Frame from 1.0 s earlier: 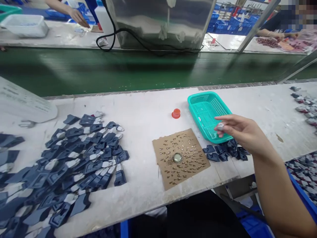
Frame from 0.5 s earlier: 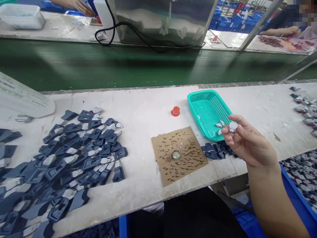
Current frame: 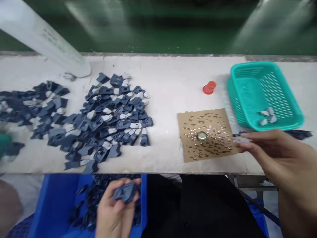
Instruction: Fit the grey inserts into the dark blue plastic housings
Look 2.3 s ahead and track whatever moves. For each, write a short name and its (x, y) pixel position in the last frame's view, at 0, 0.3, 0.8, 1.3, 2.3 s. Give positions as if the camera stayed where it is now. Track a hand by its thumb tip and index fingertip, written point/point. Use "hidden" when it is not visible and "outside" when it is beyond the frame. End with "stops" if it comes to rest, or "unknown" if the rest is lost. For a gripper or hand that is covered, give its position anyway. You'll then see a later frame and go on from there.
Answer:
grey plastic insert: (242, 140) (206, 137) (220, 141) (220, 144) (220, 152)
dark blue plastic housing: (125, 192) (182, 153) (186, 152) (197, 147) (204, 152)
left hand: (123, 197)/(121, 186) (195, 159)/(187, 145) (199, 155)/(194, 145) (200, 149)/(204, 138) (201, 151)/(193, 150)
right hand: (240, 142)/(243, 134) (216, 141)/(203, 138) (218, 145)/(224, 140) unknown

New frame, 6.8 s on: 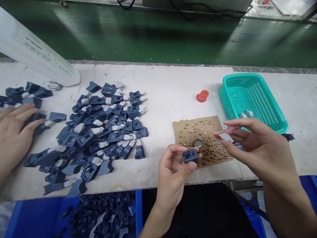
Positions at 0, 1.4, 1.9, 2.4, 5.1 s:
grey plastic insert: (226, 138) hidden (202, 146) (206, 163) hidden
dark blue plastic housing: (190, 155) (180, 155) (163, 162) (179, 166) hidden
left hand: (197, 163)/(188, 154) (179, 158)/(178, 148) (172, 167)/(162, 161) (184, 163)/(176, 167) unknown

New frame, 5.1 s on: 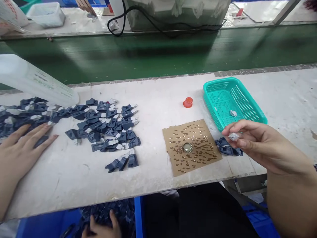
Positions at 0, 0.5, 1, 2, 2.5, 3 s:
grey plastic insert: hidden (224, 143) (204, 151) (178, 151) (172, 154) (170, 167)
dark blue plastic housing: hidden hidden hidden (152, 165) (147, 167) (159, 171)

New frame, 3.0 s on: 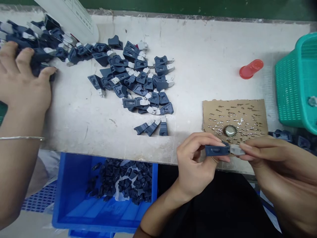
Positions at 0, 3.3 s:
grey plastic insert: (237, 150) (121, 126)
dark blue plastic housing: (217, 150) (109, 125)
left hand: (222, 152)/(224, 152) (207, 151)/(201, 137)

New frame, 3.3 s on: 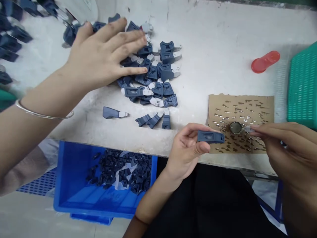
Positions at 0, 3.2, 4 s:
dark blue plastic housing: (211, 137) (122, 114) (122, 114)
grey plastic insert: hidden outside (251, 128)

